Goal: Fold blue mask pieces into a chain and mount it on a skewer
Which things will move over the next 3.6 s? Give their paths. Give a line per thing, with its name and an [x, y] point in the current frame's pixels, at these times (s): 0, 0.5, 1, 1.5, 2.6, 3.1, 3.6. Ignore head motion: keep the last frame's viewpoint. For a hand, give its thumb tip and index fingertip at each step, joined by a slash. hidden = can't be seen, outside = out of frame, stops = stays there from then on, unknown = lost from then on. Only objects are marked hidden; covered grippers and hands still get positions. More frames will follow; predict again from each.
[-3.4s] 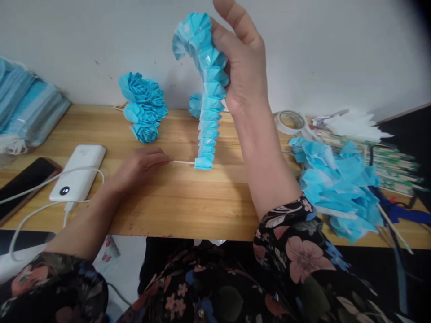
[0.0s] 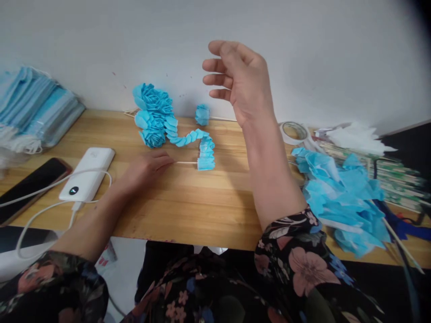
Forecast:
pleated blue mask strip: [197, 135] [197, 135] [206, 158] [210, 107] [208, 97] stops
right hand: [214, 38]/[211, 49] [176, 131]/[177, 131] [184, 130]/[181, 133] [216, 80]/[210, 77] [212, 52]/[204, 54] [206, 51]/[199, 53] [194, 42]/[196, 51]

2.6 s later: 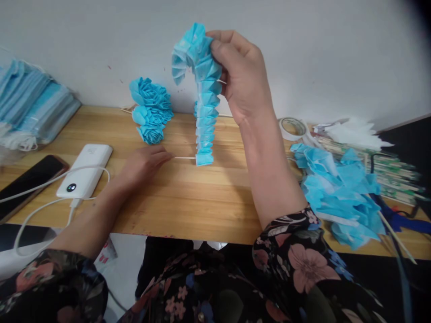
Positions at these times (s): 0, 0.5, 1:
right hand: [211, 43]/[203, 45] [205, 42]/[198, 44] [193, 31]/[195, 42]

